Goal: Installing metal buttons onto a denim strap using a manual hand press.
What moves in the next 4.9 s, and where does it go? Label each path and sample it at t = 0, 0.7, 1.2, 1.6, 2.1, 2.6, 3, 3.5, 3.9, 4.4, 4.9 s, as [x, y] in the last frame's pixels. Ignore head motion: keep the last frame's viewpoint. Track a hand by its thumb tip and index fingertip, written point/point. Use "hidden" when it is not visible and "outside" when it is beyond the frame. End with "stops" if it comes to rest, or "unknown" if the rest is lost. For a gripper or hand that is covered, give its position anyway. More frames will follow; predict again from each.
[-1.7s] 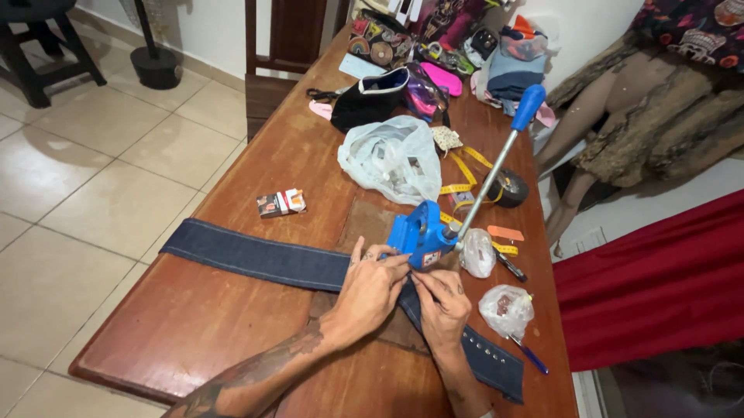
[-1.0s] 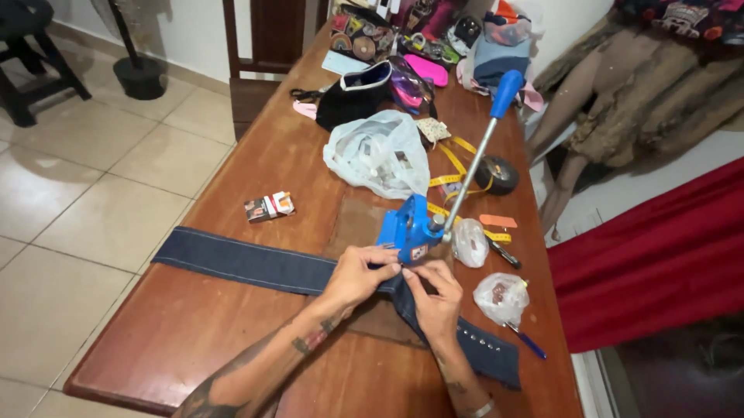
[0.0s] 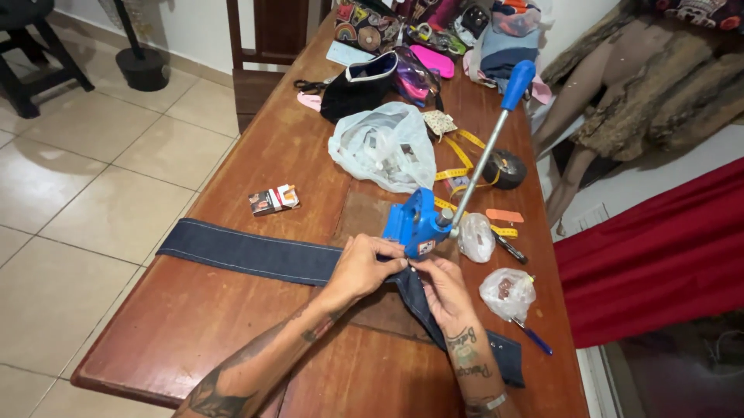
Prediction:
dark blue denim strap: [322, 265] [318, 264] [324, 265] [323, 265] [324, 264] [315, 257] [312, 259] [379, 278] [377, 279] [391, 282] [398, 283]

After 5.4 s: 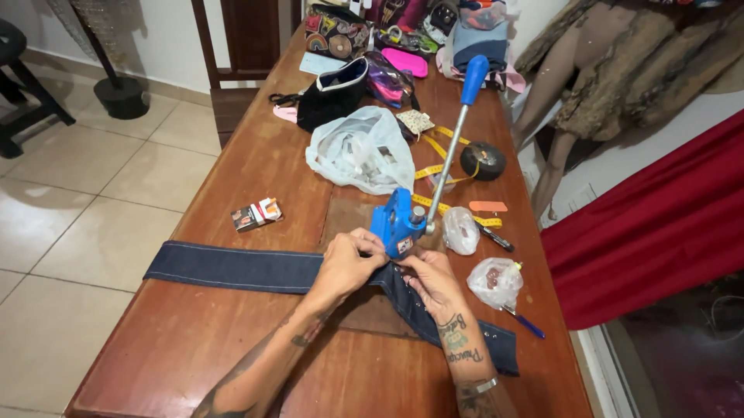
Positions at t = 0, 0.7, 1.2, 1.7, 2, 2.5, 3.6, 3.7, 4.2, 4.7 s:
left hand: [384, 258]/[388, 257] [384, 260]/[388, 257] [383, 268]/[391, 255] [378, 272]/[391, 252] [389, 272]/[393, 255] stops
right hand: [392, 260]/[395, 259] [386, 257]/[389, 259] [405, 262]/[411, 250] [404, 270]/[404, 257] [404, 271]/[406, 259] [523, 61]/[513, 51] [478, 337]/[438, 360] [474, 349]/[429, 379] [419, 341]/[432, 402] outside

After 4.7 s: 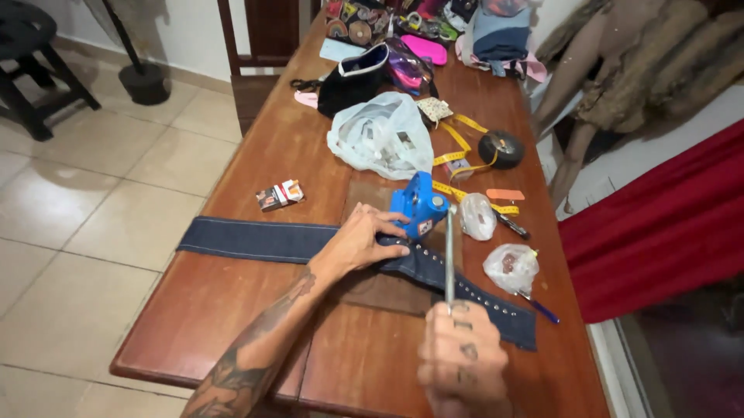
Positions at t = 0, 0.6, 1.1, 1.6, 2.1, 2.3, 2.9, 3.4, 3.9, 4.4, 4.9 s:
dark blue denim strap: [401, 262] [405, 266] [405, 262] [395, 259] [388, 248] [384, 285] [393, 322] [379, 326] stops
blue hand press with lever: [421, 207] [442, 214] [431, 204] [421, 213] stops
left hand: [408, 252]/[407, 237] [407, 255]/[409, 242] [410, 242]/[404, 219] [404, 242]/[388, 233] [403, 239]/[394, 240] [396, 263]/[383, 264] [393, 307]/[395, 306] [384, 310]/[379, 307] [384, 308]/[381, 305] [378, 316]/[364, 318] [377, 311]/[377, 310]
right hand: [432, 378]/[430, 379] [534, 89]/[507, 149] [509, 22]/[490, 51] [416, 247]/[416, 248] [413, 238]/[417, 247] [408, 268]/[409, 271] [393, 296]/[399, 312] [390, 304]/[392, 313] [400, 306]/[394, 298] [412, 250]/[417, 243] [417, 259]/[423, 249]

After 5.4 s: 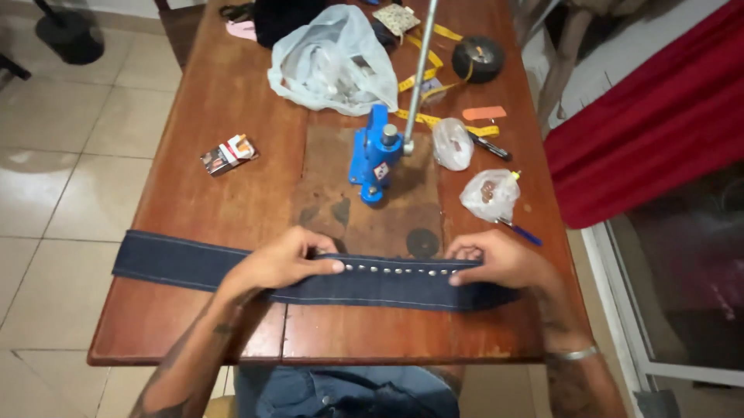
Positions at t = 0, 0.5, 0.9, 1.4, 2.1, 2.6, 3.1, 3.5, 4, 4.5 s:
dark blue denim strap: [339, 284] [346, 279] [352, 288] [347, 298] [364, 290] [383, 290] [367, 274] stops
left hand: [342, 267]/[337, 270] [329, 267]/[310, 268] [343, 282]/[335, 270] [327, 293]/[317, 285] [352, 282]/[342, 276] [383, 275]/[380, 274] [367, 264]/[362, 263] stops
right hand: [451, 283]/[446, 263] [533, 279]/[536, 281] [558, 278]/[566, 260] [497, 348]/[499, 302] [419, 290]/[411, 268] [403, 279]/[398, 250] [478, 164]/[477, 156] [449, 149]/[449, 146] [452, 147]/[450, 142] [435, 163]/[433, 159]

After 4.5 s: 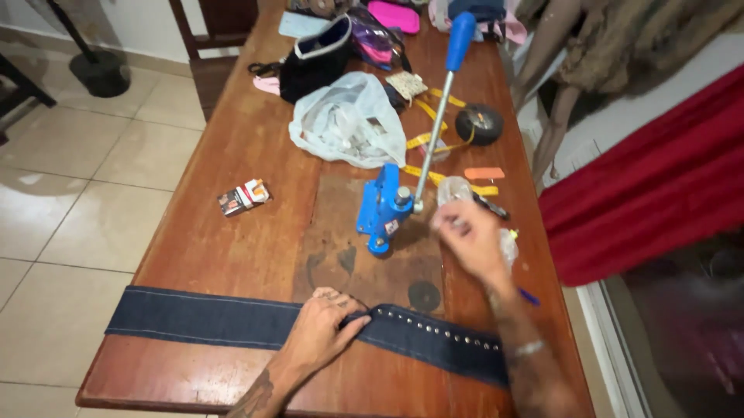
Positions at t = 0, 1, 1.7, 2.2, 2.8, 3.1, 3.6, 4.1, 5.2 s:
dark blue denim strap: [369, 329] [361, 314] [370, 257] [372, 251] [379, 262] stops
left hand: [368, 316]/[366, 314] [364, 292]/[361, 296] [371, 239]/[365, 254] [371, 232]/[363, 246] [382, 249]/[379, 233] [381, 252]/[374, 236] [383, 253]/[378, 235] stops
right hand: [438, 221]/[436, 217] [387, 300]/[385, 292] [388, 243]/[387, 251] [386, 241]/[388, 248] [386, 241]/[388, 240] [495, 248]/[492, 243] [489, 257]/[486, 256] [426, 247]/[423, 240] [397, 238]/[399, 234]

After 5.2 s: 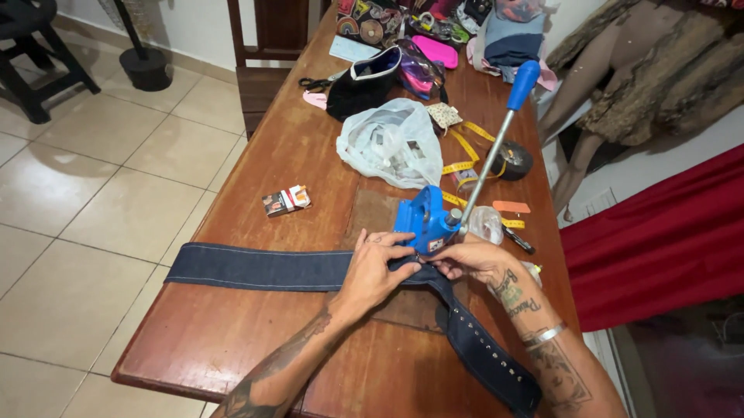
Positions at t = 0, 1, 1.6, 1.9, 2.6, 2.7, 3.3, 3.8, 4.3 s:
blue hand press with lever: [431, 223] [431, 223] [431, 223] [431, 223] [441, 224] [434, 224] [433, 221] [429, 217] [457, 212]
left hand: [416, 268]/[418, 253] [414, 250]/[418, 255] [417, 253]/[418, 253] [416, 269]/[414, 254] stops
right hand: [426, 258]/[428, 255] [422, 256]/[426, 255] [422, 258]/[427, 254] [489, 194]/[486, 194] [567, 169]/[544, 202] [561, 207]/[537, 237] [470, 360]/[475, 376] [457, 331]/[445, 366] [529, 299]/[508, 327]

